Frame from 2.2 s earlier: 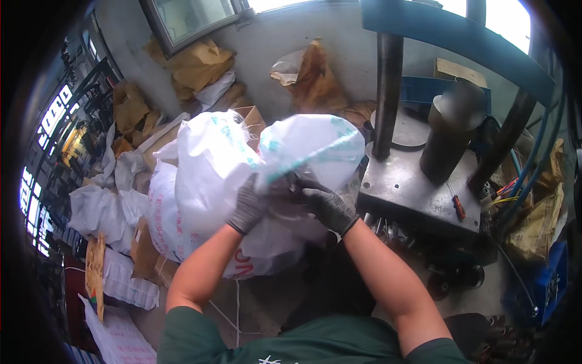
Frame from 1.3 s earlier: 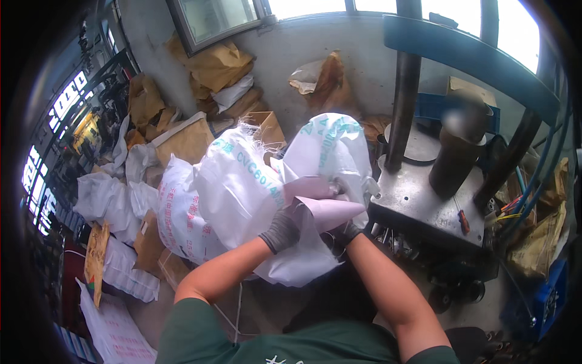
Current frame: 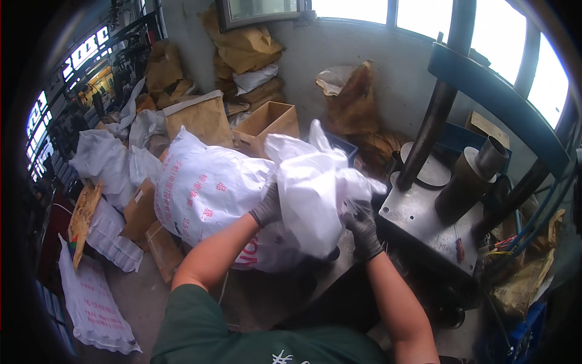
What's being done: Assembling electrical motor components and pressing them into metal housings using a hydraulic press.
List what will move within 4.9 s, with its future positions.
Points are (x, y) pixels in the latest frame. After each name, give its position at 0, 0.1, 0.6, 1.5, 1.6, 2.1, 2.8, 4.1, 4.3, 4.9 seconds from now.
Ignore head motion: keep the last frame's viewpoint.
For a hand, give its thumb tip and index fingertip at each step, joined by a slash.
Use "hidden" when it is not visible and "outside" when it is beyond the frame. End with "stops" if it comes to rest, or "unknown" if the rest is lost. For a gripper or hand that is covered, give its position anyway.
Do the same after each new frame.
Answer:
white woven sack with teal print: (314, 191) (307, 172) (320, 194) (326, 215) (332, 217) (342, 241) (353, 190) (279, 196) (261, 189) (290, 217)
large white sack with red print: (218, 198) (218, 198) (218, 198) (218, 198) (218, 198) (218, 198) (227, 206) (186, 192) (186, 192) (230, 189)
left hand: (300, 206)/(304, 184) (295, 188)/(293, 165) (331, 222)/(329, 203) (317, 205)/(322, 181) (322, 218)/(336, 195) (329, 211)/(338, 210) (250, 225)/(257, 215) (227, 213)/(230, 206) (233, 194)/(235, 186) (258, 230)/(257, 212)
right hand: (344, 214)/(345, 201) (345, 215)/(355, 193) (351, 227)/(355, 215) (336, 236)/(332, 227) (333, 247)/(327, 233) (342, 249)/(338, 237) (360, 199)/(365, 191) (308, 178)/(318, 174) (261, 203)/(271, 187) (284, 191)/(284, 184)

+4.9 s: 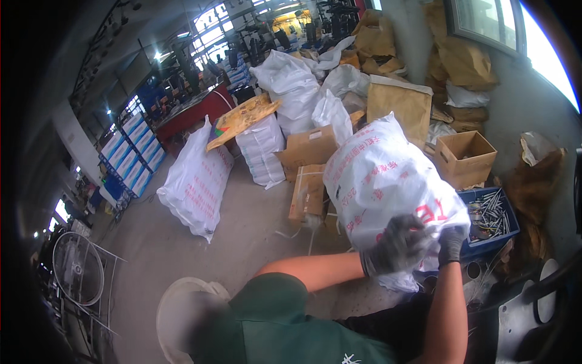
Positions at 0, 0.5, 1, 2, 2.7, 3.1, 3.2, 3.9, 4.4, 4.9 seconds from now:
large white sack with red print: (391, 191) (367, 195) (378, 195) (379, 184) (399, 216) (405, 223) (405, 223) hidden hidden hidden
left hand: (409, 251)/(420, 236) (408, 241)/(413, 233) (397, 244)/(410, 240) (405, 193)/(405, 186) (424, 276)/(432, 261) (436, 300)/(447, 289) (432, 298)/(440, 289) outside outside outside
right hand: (430, 221)/(432, 214) (461, 218)/(458, 216) (420, 222)/(446, 199) (440, 241)/(449, 226) outside/(496, 363) outside outside unknown

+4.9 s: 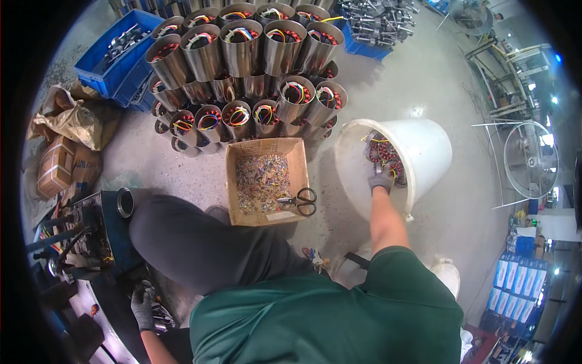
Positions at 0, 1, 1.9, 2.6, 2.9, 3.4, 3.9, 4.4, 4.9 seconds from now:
black-handled scissors: (298, 201) (298, 201) (298, 201) (290, 200) (291, 186) (270, 182) (273, 190) stops
motor stator with colored wires: hidden (362, 175) (200, 171) (213, 169) (213, 173) (223, 173) stops
left hand: (144, 305)/(139, 297) (129, 275)/(118, 261) (202, 170)/(194, 159) (216, 168)/(206, 154) (217, 172)/(206, 156) (226, 174)/(211, 153) (232, 179)/(221, 153) (230, 175)/(220, 155) (232, 174)/(218, 157)
right hand: (356, 175)/(372, 166) (352, 176)/(363, 175) (244, 192)/(228, 186) (297, 201)/(294, 196) (289, 199)/(293, 189) (256, 199)/(254, 175) (255, 201)/(257, 178) (258, 205)/(259, 188) (259, 206)/(261, 189)

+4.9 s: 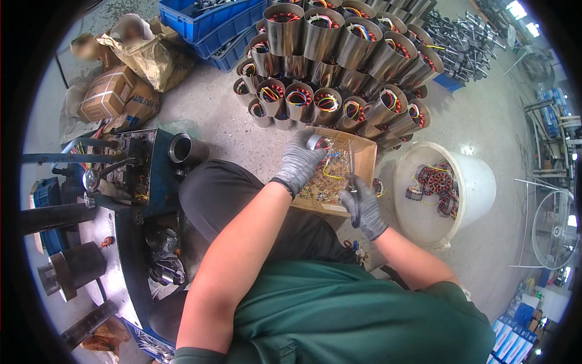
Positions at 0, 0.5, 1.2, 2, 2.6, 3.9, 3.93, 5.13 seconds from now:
motor stator with colored wires: (319, 147) (320, 149) (323, 151) (314, 152) (313, 154) (111, 288) (110, 281) (107, 287)
motor stator with colored wires: hidden hidden hidden hidden hidden (384, 180) (389, 184) (315, 162)
left hand: (328, 152)/(316, 132) (325, 155)/(316, 132) (327, 158)/(319, 133) (310, 151)/(311, 132) (309, 152)/(308, 132) (104, 283)/(105, 276) (104, 280)/(108, 273) (322, 161)/(309, 147)
right hand: (339, 191)/(344, 177) (332, 195)/(339, 182) (334, 197)/(337, 191) (356, 192)/(342, 182) (356, 199)/(348, 190) (382, 181)/(382, 179) (391, 185)/(394, 182) (352, 172)/(344, 169)

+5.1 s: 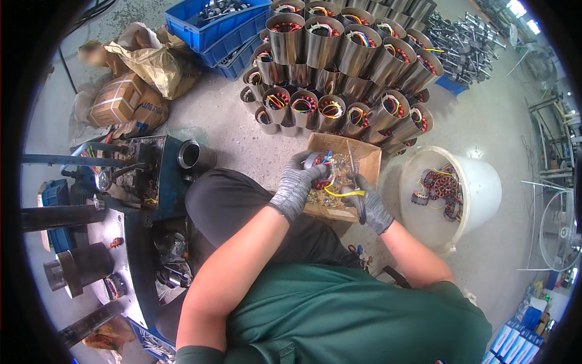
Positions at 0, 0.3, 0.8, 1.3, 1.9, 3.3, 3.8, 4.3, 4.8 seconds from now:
black-handled scissors: (356, 185) (346, 192) (344, 191) (347, 187) (359, 192) hidden hidden hidden (382, 168)
motor stator with colored wires: (318, 168) (319, 167) (320, 169) (321, 170) (313, 169) (181, 173) (110, 276) (129, 302) (123, 309)
motor stator with colored wires: hidden hidden hidden hidden hidden hidden hidden (423, 190) (360, 164)
left hand: (325, 167)/(313, 154) (324, 165)/(312, 152) (325, 167)/(313, 154) (326, 174)/(316, 153) (317, 171)/(307, 152) (170, 187)/(157, 152) (110, 277)/(105, 274) (120, 308)/(125, 308) (182, 191)/(188, 165)
right hand: (355, 178)/(348, 174) (333, 198)/(339, 178) (333, 200)/(334, 182) (341, 199)/(337, 192) (350, 195)/(349, 189) (367, 169)/(370, 169) (326, 149)/(328, 141) (416, 194)/(415, 183) (369, 170)/(358, 158)

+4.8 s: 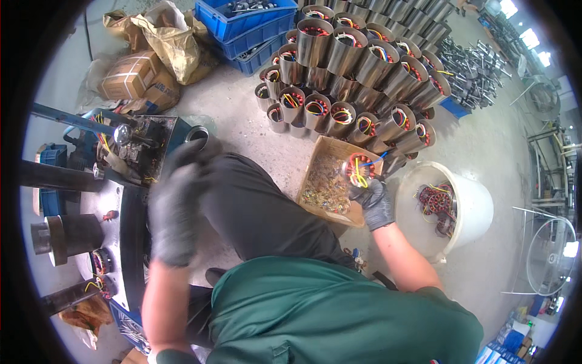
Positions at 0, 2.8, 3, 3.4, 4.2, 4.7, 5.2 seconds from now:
black-handled scissors: (382, 175) hidden (385, 174) (371, 166) (360, 163) (339, 189) (325, 183)
motor stator with colored wires: (361, 169) (114, 300) (93, 303) hidden hidden hidden hidden
motor stator with colored wires: hidden (410, 183) (374, 174) (342, 164) (319, 167) (303, 146) (300, 144)
left hand: (194, 168)/(201, 144) (110, 296)/(105, 296) (88, 290)/(81, 297) (282, 152)/(280, 140) (322, 162)/(311, 147) (296, 134)/(298, 127) (294, 135)/(290, 124)
right hand: (370, 175)/(360, 164) (402, 187)/(401, 186) (387, 170)/(380, 169) (365, 166)/(352, 161) (346, 165)/(346, 161) (327, 197)/(332, 180) (313, 186)/(315, 168)

